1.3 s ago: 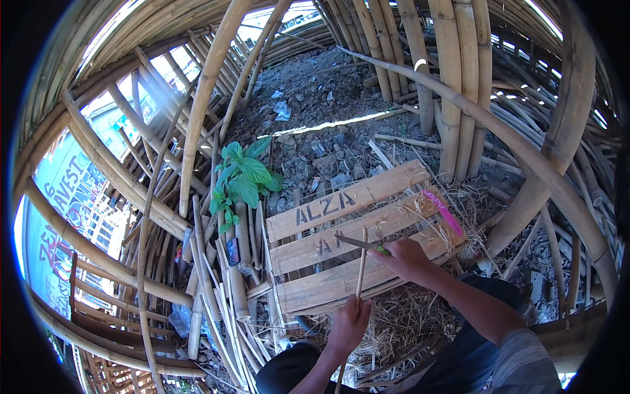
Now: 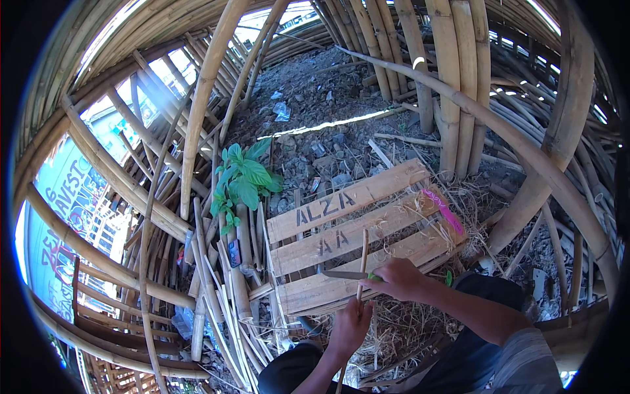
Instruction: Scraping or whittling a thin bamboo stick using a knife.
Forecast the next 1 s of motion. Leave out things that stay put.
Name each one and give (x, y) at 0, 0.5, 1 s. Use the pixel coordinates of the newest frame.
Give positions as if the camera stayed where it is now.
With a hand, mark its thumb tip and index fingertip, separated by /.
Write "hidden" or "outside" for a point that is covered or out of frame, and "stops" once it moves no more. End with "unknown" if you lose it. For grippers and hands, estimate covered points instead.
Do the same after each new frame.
knife with green handle: (355, 276) (379, 233) (359, 267)
left hand: (371, 305)/(359, 314) (353, 294)/(359, 307) (356, 294)/(360, 305)
right hand: (365, 276)/(386, 276) (381, 238)/(399, 253) (370, 271)/(390, 271)

